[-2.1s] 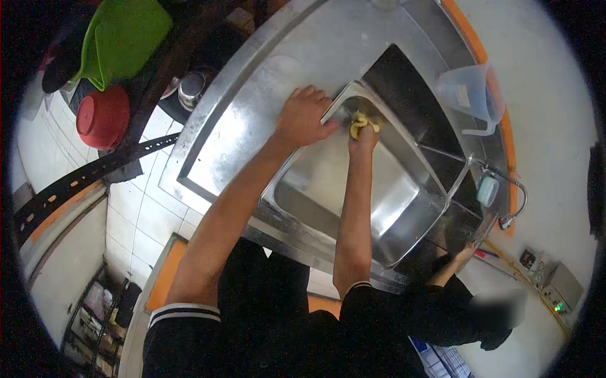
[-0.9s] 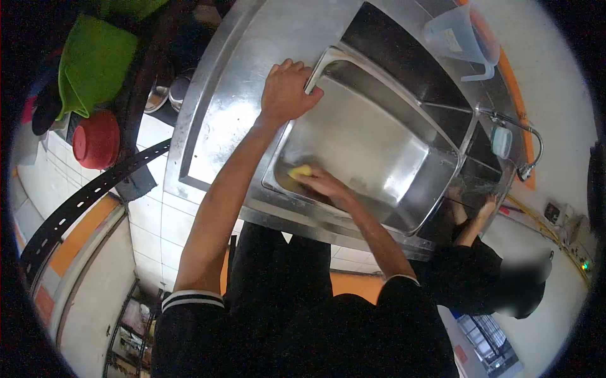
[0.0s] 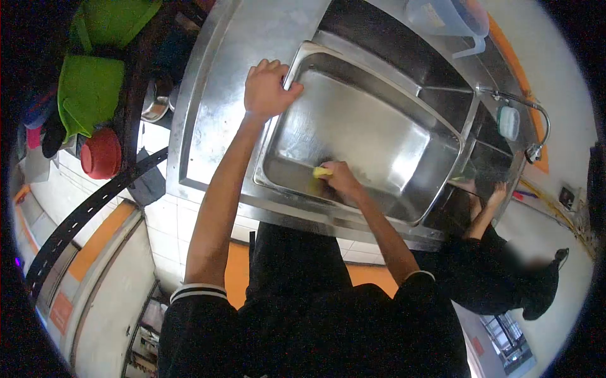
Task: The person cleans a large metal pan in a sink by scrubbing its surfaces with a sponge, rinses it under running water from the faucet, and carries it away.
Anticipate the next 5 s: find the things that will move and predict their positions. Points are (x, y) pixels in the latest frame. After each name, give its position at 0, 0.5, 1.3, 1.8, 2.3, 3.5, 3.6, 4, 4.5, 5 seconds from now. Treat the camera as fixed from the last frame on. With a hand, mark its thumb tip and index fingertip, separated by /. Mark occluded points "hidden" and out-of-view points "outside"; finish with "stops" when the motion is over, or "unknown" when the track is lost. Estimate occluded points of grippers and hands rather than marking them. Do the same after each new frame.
large rectangular steel pan: (358, 137) (358, 137) (378, 145) (381, 146) (380, 146) (377, 150) (372, 149) (378, 152) (375, 150) (390, 151)
yellow sponge: (322, 172) (320, 176) (418, 126) (443, 73) (415, 88) stops
chrome swivel faucet: (542, 118) (542, 118) (542, 118) (542, 118) (545, 141) (499, 95) (499, 95) (499, 95) (532, 111) (531, 115)
left hand: (296, 84)/(285, 79) (298, 85)/(287, 77) (299, 84)/(290, 73) (298, 86)/(288, 80) (300, 88)/(287, 83) (302, 79)/(287, 85) (294, 81)/(282, 88) (300, 79)/(286, 79) (301, 79)/(287, 83) (314, 71)/(297, 72)
right hand: (319, 175)/(319, 170) (327, 179)/(321, 174) (427, 135)/(427, 124) (497, 105)/(500, 110) (541, 167)/(539, 159) (501, 103)/(498, 98) (506, 108)/(505, 103) (496, 119)/(497, 116) (520, 100)/(521, 104) (472, 108)/(487, 110)

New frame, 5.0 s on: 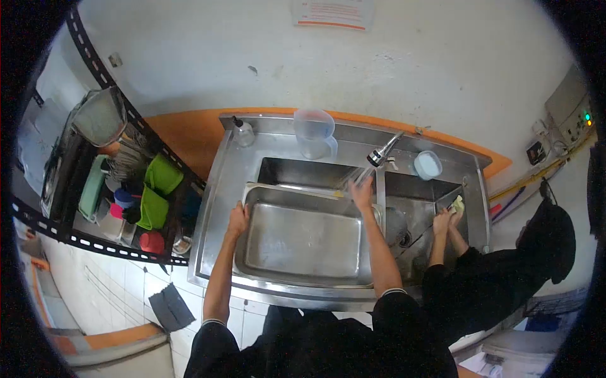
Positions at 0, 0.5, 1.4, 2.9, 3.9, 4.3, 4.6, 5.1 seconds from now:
large rectangular steel pan: (308, 236) (306, 231) (304, 222) (314, 200) (320, 196) (311, 196) (313, 198) (328, 198)
left hand: (247, 204)/(242, 207) (246, 198)/(241, 202) (325, 180)/(319, 178) (322, 196)/(323, 187) (366, 194)/(369, 184) (336, 191)/(339, 183) (345, 200)/(351, 191) (368, 200)/(371, 195)
right hand: (352, 182)/(368, 175) (375, 204)/(380, 195) (328, 214)/(328, 212) (359, 165)/(358, 166) (379, 168)/(382, 171) (362, 170)/(364, 168) (363, 180)/(376, 173) (376, 208)/(387, 205)

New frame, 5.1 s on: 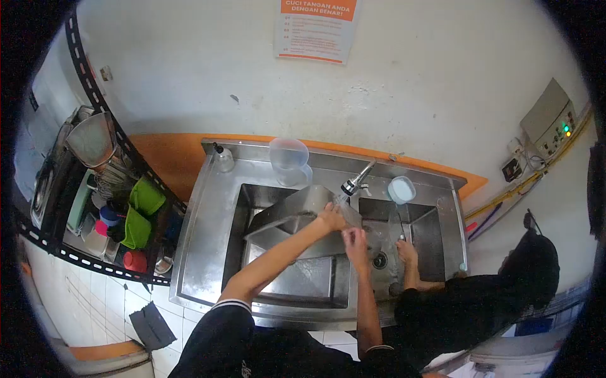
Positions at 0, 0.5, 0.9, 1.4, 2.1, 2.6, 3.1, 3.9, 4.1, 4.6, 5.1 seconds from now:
large rectangular steel pan: (303, 225) (311, 233) (311, 238) (318, 239) (308, 247) (311, 248) (302, 238) (285, 234) (281, 231) (271, 252) (276, 237)
left hand: (341, 226)/(344, 221) (329, 218)/(347, 205) (344, 204)/(339, 193) (345, 201)/(331, 201) (340, 212)/(343, 205) (317, 214)/(315, 207) (324, 218)/(325, 224) (266, 208)/(267, 224) (255, 207)/(256, 221) (248, 219)/(239, 233) (259, 204)/(243, 213)
right hand: (348, 235)/(359, 231) (336, 244)/(341, 244) (335, 245)/(339, 244) (337, 248)/(340, 246) (336, 243)/(340, 243) (332, 241)/(336, 238) (310, 232)/(315, 231) (319, 228)/(318, 226) (313, 227)/(316, 221) (325, 257)/(318, 256) (327, 247)/(315, 248)

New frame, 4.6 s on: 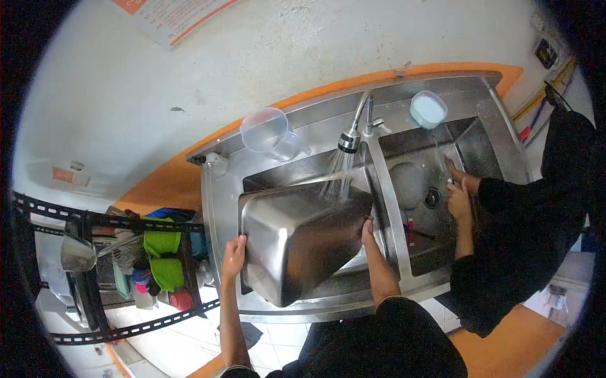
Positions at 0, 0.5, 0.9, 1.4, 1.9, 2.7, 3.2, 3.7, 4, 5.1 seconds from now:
large rectangular steel pan: (298, 241) (286, 234) (272, 256) (270, 261) (271, 232) (317, 261) (308, 271) (306, 267) (314, 270) (336, 248)
left hand: (242, 234)/(242, 250) (225, 230)/(219, 244) (252, 295)/(226, 286) (249, 330)/(226, 304) (181, 250)/(183, 238) (270, 224)/(265, 222) (306, 202)/(279, 194) (310, 189)/(283, 184) (311, 195)/(287, 191) (308, 192)/(303, 196)
right hand: (369, 216)/(361, 215) (362, 210)/(349, 214) (354, 200)/(347, 213) (329, 229)/(333, 215) (368, 235)/(367, 225) (367, 324)/(369, 306) (275, 355)/(275, 357) (237, 358)/(251, 364) (265, 355)/(271, 352) (296, 323)/(299, 324)

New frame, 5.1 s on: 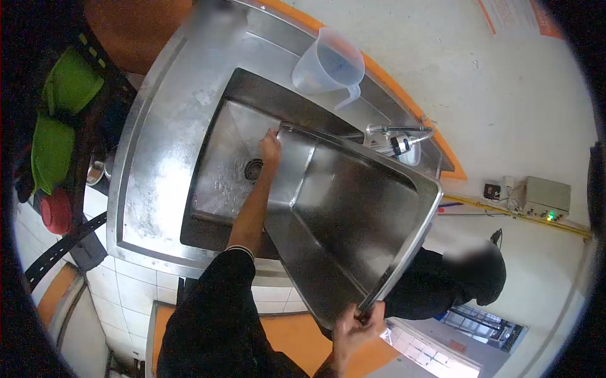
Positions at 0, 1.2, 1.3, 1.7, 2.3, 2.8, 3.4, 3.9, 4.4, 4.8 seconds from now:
large rectangular steel pan: (346, 222) (327, 192) (329, 191) (311, 198) (280, 182) (280, 177) (281, 201) (272, 196) (379, 262) (371, 245)
left hand: (285, 134)/(270, 131) (352, 178)/(350, 172) (369, 185)/(359, 172) (289, 180)/(288, 174) (222, 165)/(224, 162) (266, 147)/(268, 145) (333, 197)/(316, 218) (389, 216)/(358, 210) (373, 281)/(338, 286) (364, 291)/(323, 299)
right hand: (353, 304)/(359, 304) (336, 242)/(342, 242) (339, 238)/(344, 238) (351, 219)/(358, 206) (324, 162)/(321, 150) (310, 192)/(294, 192) (289, 193)/(264, 195) (325, 190)/(310, 183) (394, 155)/(403, 148) (386, 136)/(385, 129)

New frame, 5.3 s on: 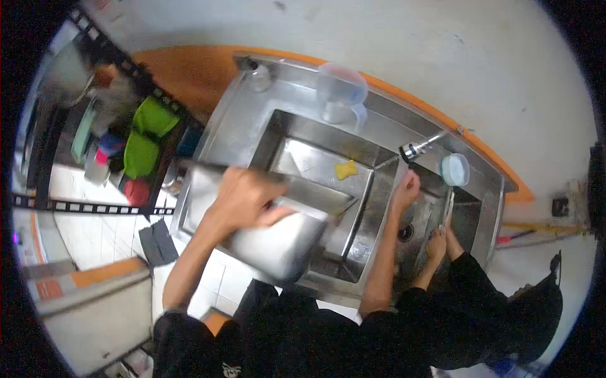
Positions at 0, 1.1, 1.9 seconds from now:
large rectangular steel pan: (265, 219) (271, 205) (266, 187)
left hand: (296, 213)/(271, 200) (249, 239)/(269, 241) (227, 213)/(240, 215)
right hand: (409, 173)/(406, 172) (371, 371)/(378, 295) (415, 300)/(410, 244)

